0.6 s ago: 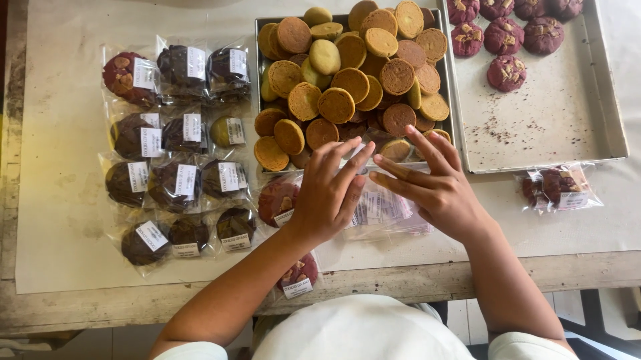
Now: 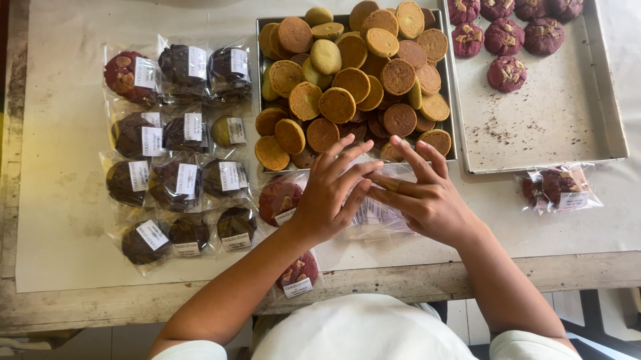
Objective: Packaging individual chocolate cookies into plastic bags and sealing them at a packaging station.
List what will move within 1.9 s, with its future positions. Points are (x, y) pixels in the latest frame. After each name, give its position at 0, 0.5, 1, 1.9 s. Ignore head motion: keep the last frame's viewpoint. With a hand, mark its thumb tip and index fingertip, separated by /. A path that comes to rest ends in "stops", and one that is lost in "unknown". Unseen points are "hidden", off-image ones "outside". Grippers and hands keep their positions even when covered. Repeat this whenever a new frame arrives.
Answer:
clear plastic bag: (369, 184) (375, 188) (382, 188) (375, 181)
dark red cookie: (566, 8) (566, 8) (566, 8) outside
left hand: (368, 183)/(384, 164) (362, 173)/(373, 168) stops
right hand: (386, 191)/(368, 190) (379, 227)/(391, 200) outside outside

